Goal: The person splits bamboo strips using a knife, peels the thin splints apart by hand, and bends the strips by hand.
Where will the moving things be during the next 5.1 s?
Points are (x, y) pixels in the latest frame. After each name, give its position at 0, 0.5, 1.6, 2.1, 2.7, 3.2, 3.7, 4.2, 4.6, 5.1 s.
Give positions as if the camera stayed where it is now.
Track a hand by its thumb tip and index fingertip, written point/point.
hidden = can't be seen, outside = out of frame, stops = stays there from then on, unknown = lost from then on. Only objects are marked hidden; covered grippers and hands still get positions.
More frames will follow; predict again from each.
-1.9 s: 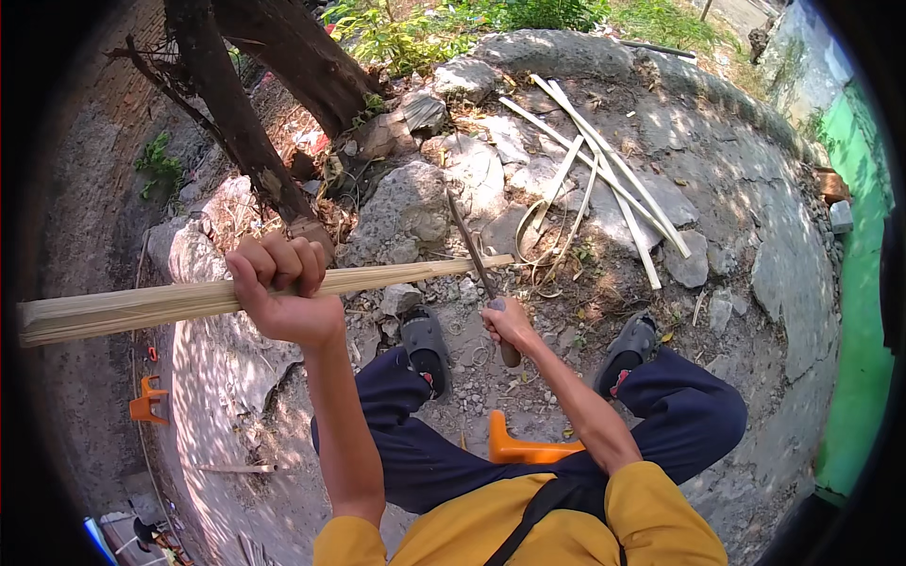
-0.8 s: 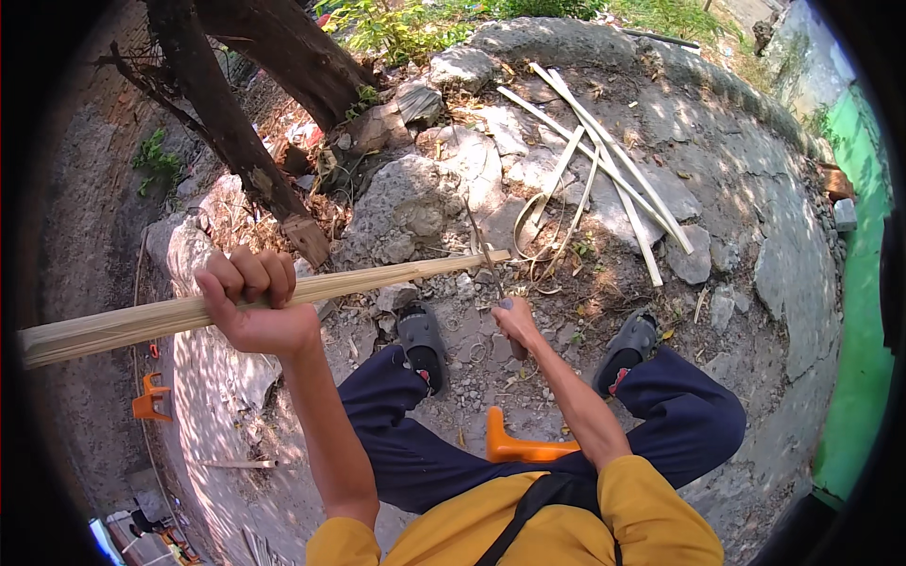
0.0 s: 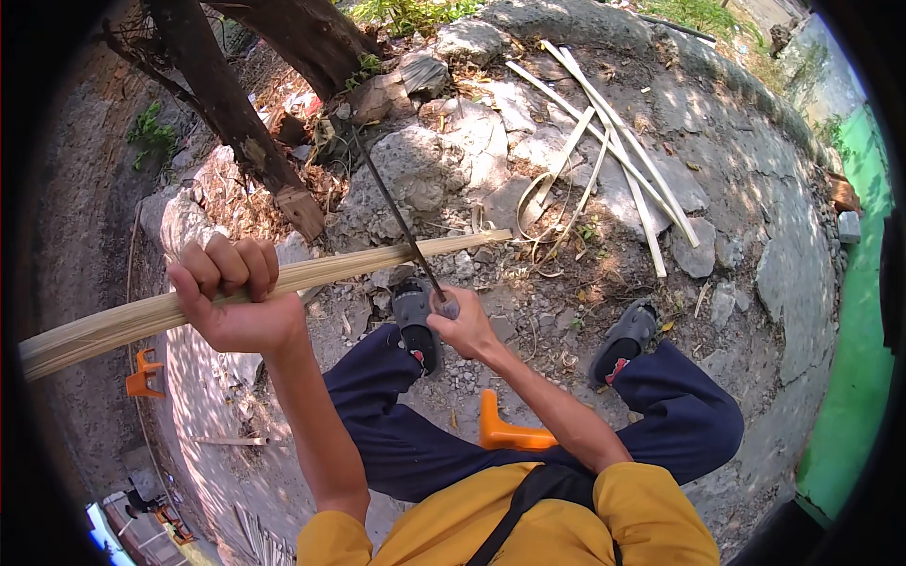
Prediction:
long pale bamboo strip: (311, 273) (311, 268) (308, 266) (303, 264) (305, 261) (298, 262) (294, 260) (283, 264) (259, 266) (433, 390)
long dark-bladed knife: (412, 241) (435, 248) (477, 247) (486, 252) (483, 251) (487, 249) (487, 249) (491, 247) (496, 253) (504, 263)
left hand: (165, 269)/(215, 296) (165, 262)/(211, 288) (165, 257)/(213, 285) (162, 250)/(207, 280) (158, 253)/(202, 280) (157, 254)/(203, 282) (155, 257)/(202, 282) (156, 261)/(200, 285) (202, 264)/(218, 212) (446, 459)/(440, 432)
right hand: (438, 315)/(442, 312) (445, 302)/(454, 300) (475, 290)/(479, 290) (482, 289)/(486, 292) (476, 287)/(480, 284) (479, 292)/(482, 293) (485, 285)/(489, 288) (492, 286)/(494, 288) (494, 284)/(498, 288) (506, 289)/(510, 293)

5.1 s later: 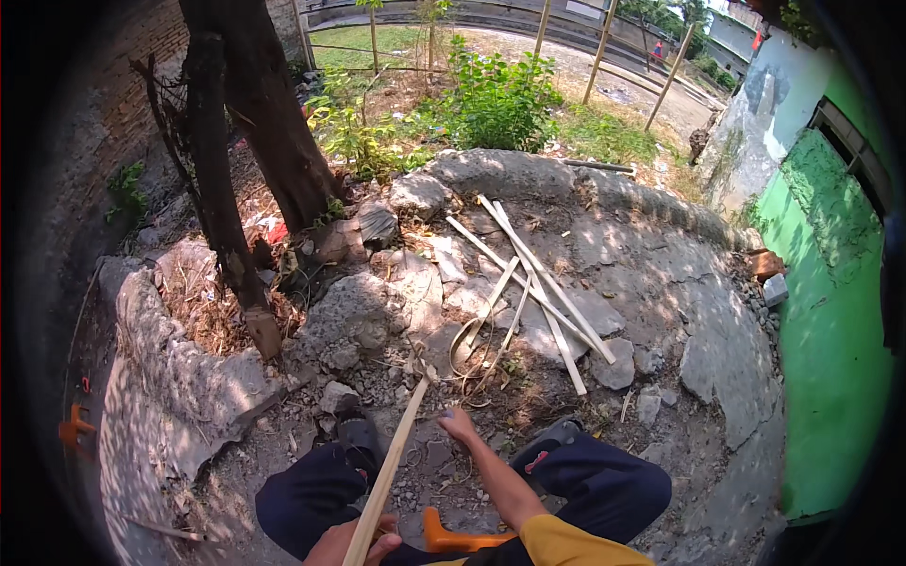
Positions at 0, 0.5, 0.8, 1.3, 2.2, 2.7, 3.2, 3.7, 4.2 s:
long pale bamboo strip: (385, 481) (378, 479) (388, 466) (405, 450) (368, 486) (309, 393) (294, 362) (259, 389) (265, 417)
long dark-bladed knife: (439, 396) (429, 390) (429, 388) (457, 335) (588, 395) (597, 389) (481, 384) (507, 387) (463, 349)
left hand: (400, 532)/(392, 518) (412, 495)/(375, 467) (407, 465)/(388, 466) (401, 450)/(413, 463) (343, 508)/(347, 528) (293, 403)/(285, 429) (365, 349)/(353, 346) (366, 361)/(363, 357) (376, 367)/(370, 364)
right hand: (441, 418)/(445, 422) (446, 425)/(450, 418) (448, 420)/(455, 415) (481, 353)/(513, 348) (621, 466)/(621, 443) (583, 450)/(583, 445) (486, 424)/(499, 425) (510, 428)/(522, 425) (468, 395)/(479, 390)

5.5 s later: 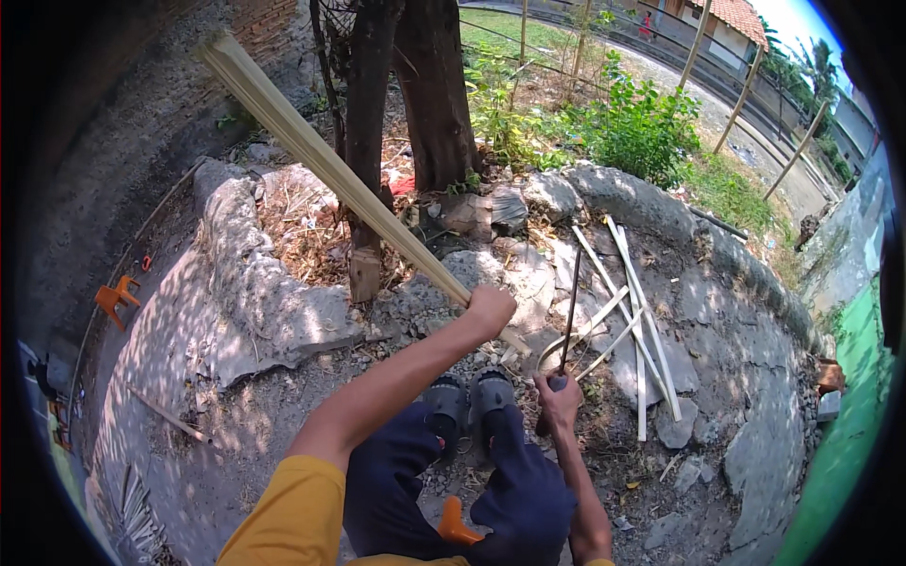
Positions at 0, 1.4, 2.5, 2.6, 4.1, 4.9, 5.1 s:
long pale bamboo strip: (389, 229) (306, 312) (337, 355) (338, 359) (425, 440) (446, 432) (451, 427)
long dark-bladed knife: (568, 333) (490, 260) (554, 359) (555, 357) (434, 462) (444, 447) (407, 473)
left hand: (491, 321)/(495, 316) (434, 487)/(412, 456) (305, 309)/(367, 360) (312, 314)/(372, 363) (351, 517)/(368, 511) (373, 523)/(391, 513) (371, 521)/(388, 513)
right hand: (537, 373)/(548, 380) (477, 347)/(492, 333) (561, 419)/(555, 428) (566, 420)/(558, 426) (484, 516)/(470, 497) (478, 497)/(473, 487) (465, 509)/(464, 497)

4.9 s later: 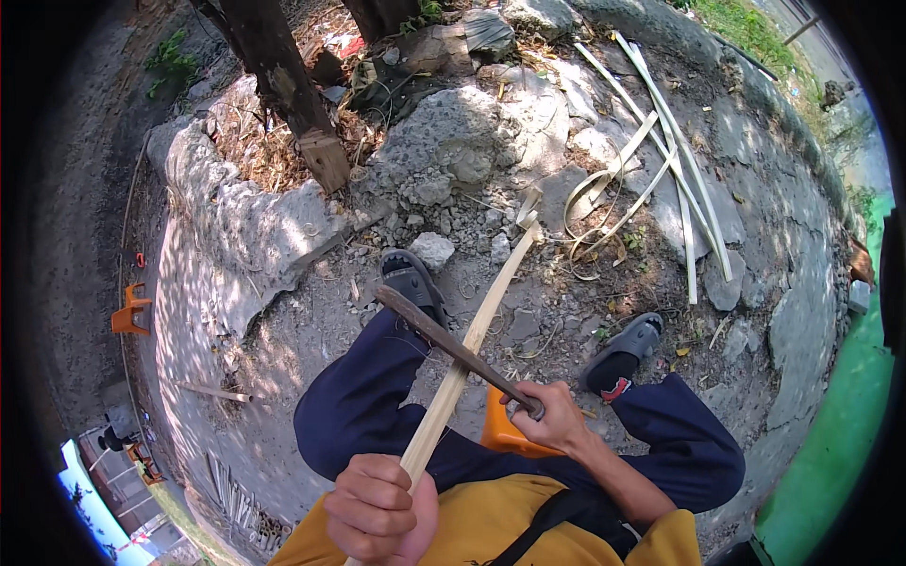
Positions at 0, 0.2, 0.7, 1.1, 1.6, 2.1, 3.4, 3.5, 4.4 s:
long pale bamboo strip: (444, 400) (453, 385) (440, 383) (432, 391) (415, 402) (417, 399) (446, 403) (451, 400) (421, 407)
long dark-bladed knife: (466, 358) (427, 405) (448, 369) (433, 375) (469, 331) (492, 316) (486, 325) (460, 353) (432, 349)
left hand: outside/(394, 538) outside/(390, 537) outside/(379, 531) (348, 565)/(376, 528) (348, 545)/(365, 519) (357, 551)/(371, 524) outside/(413, 555) outside/(413, 557) (361, 544)/(368, 516)
right hand: (516, 418)/(510, 404) (503, 439)/(500, 421) (504, 425)/(499, 409) (499, 426)/(494, 411) (514, 401)/(507, 391) (522, 397)/(513, 385) (526, 399)/(523, 386) (527, 418)/(520, 404) (488, 428)/(479, 416)

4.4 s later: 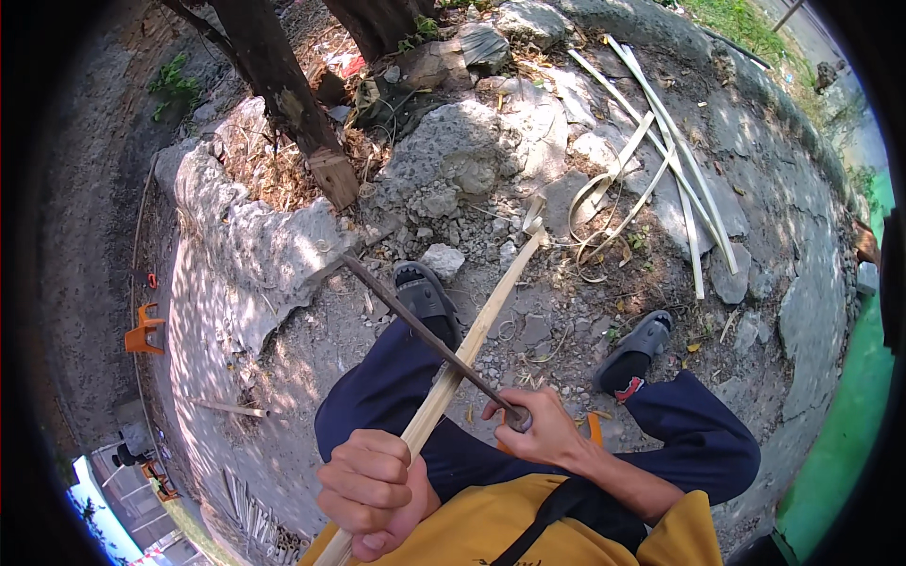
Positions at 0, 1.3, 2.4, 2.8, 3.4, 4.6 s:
long pale bamboo strip: (436, 402) (403, 397) (392, 413) (390, 424) (287, 440) (339, 496)
long dark-bladed knife: (446, 354) (428, 342) (409, 346) (438, 325) (478, 280) (431, 322)
left hand: (381, 533)/(387, 510) (316, 492)/(345, 480) (329, 487)/(344, 473) (336, 488)/(353, 474) (352, 426)/(363, 410) (364, 502)/(373, 463)
right hand: (502, 427)/(494, 416) (487, 408)/(480, 397) (475, 406)/(470, 395) (483, 393)/(480, 380) (498, 368)/(508, 350) (489, 409)/(497, 394)

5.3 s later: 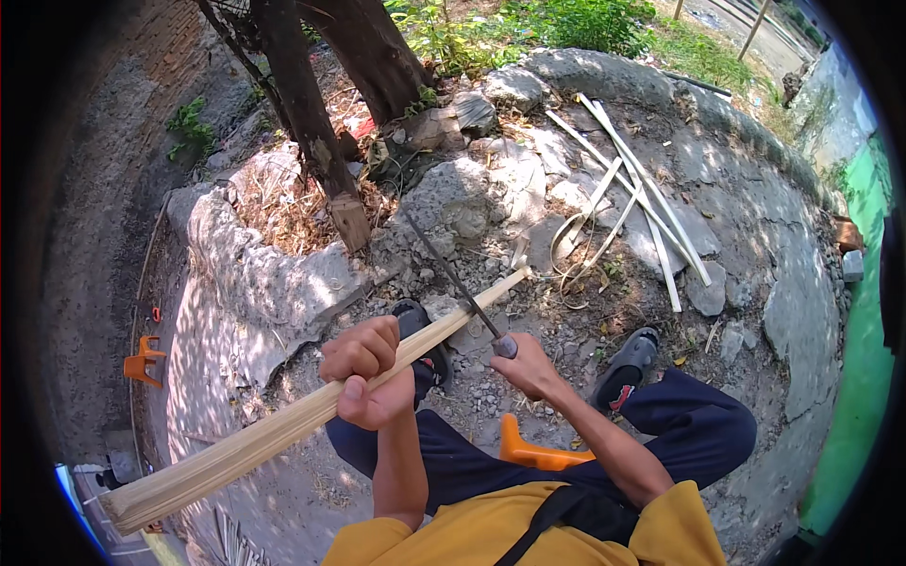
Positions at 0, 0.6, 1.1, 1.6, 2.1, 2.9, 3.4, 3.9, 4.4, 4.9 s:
long pale bamboo strip: (347, 393) (341, 391) (335, 383) (329, 372) (349, 365) (372, 335) (383, 329) (363, 319) (318, 302) (241, 319)
long dark-bladed knife: (466, 294) (438, 300) (434, 298) (449, 294) (461, 291) (502, 285) (511, 290) (523, 281) (542, 289) (546, 307)
left hand: (368, 382)/(378, 377) (360, 370)/(369, 373) (344, 364)/(358, 368) (334, 353)/(351, 360) (350, 353)/(361, 358) (325, 357)/(344, 363) (329, 362)/(346, 369) (294, 347)/(337, 321) (325, 252)/(360, 281) (196, 259)/(251, 315)
right hand: (489, 366)/(499, 361) (482, 366)/(493, 359) (474, 362)/(480, 353) (480, 355)/(489, 349) (493, 350)/(503, 346) (515, 329)/(524, 331) (524, 324)/(531, 323) (529, 320)/(537, 324) (540, 334)/(545, 341) (547, 353)/(550, 361)

